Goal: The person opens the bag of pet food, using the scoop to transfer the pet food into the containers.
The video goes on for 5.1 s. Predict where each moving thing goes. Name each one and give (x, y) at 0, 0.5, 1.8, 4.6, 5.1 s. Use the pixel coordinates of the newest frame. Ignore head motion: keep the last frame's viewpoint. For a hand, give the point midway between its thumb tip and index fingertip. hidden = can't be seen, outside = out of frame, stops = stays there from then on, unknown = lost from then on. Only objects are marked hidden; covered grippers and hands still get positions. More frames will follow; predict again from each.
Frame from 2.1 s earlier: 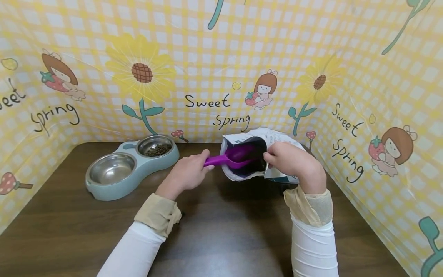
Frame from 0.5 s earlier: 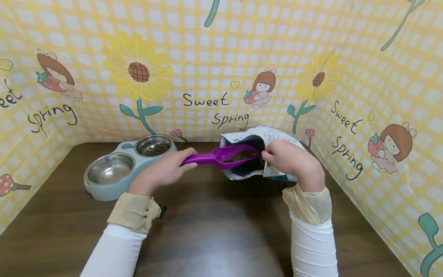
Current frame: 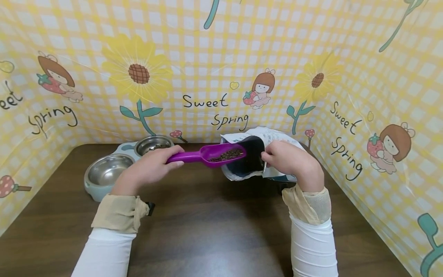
purple plastic scoop: (210, 155) (175, 149) (96, 158) (83, 164) (84, 161)
left hand: (178, 159) (144, 156) (59, 169) (36, 163) unknown

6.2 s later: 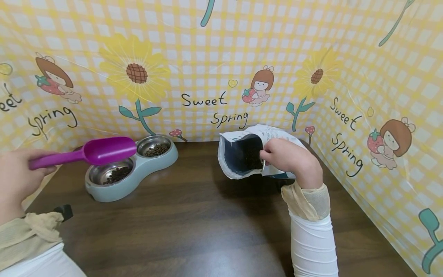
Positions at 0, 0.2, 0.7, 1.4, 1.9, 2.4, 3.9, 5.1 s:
purple plastic scoop: (93, 152) (105, 149) (138, 148) (178, 157) (206, 159) (225, 155) (235, 157) (235, 163)
left hand: (50, 159) (62, 157) (99, 156) (141, 160) (172, 162) (197, 156) (218, 158) (218, 167)

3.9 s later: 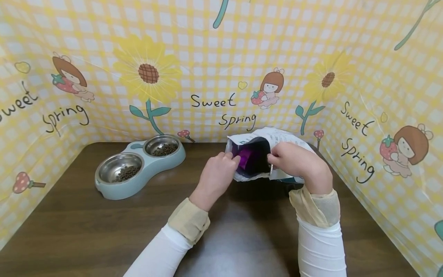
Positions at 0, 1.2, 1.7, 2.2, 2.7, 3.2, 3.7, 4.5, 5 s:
left hand: (226, 160) (226, 168) (228, 169) (226, 169) (222, 171) (217, 172) (218, 174) (214, 173) (205, 171)

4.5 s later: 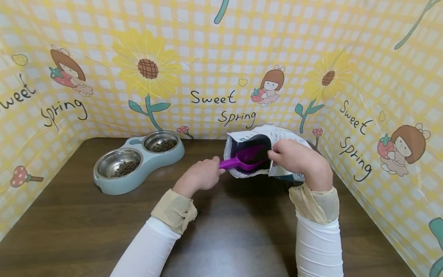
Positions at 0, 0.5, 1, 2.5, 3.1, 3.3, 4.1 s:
purple plastic scoop: (240, 160) (235, 157) (235, 158) (229, 157) (219, 157) (212, 155) (197, 152)
left hand: (213, 170) (205, 167) (204, 167) (198, 162) (187, 161) (181, 161) (166, 158)

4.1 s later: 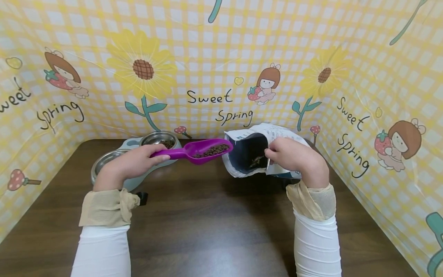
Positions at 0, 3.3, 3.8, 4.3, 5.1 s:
purple plastic scoop: (194, 152) hidden hidden (94, 163) (96, 160)

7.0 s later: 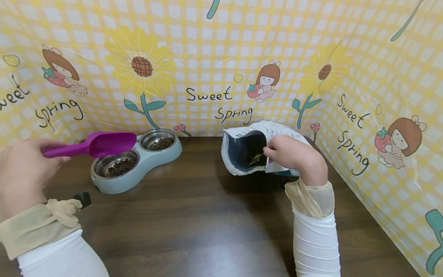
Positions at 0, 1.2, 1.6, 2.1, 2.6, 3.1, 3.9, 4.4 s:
purple plastic scoop: (97, 146) (166, 117) (181, 133) (188, 143) (187, 146) stops
left hand: (59, 150) (139, 132) (154, 148) (162, 157) (162, 166) (164, 162) (168, 168) (167, 166)

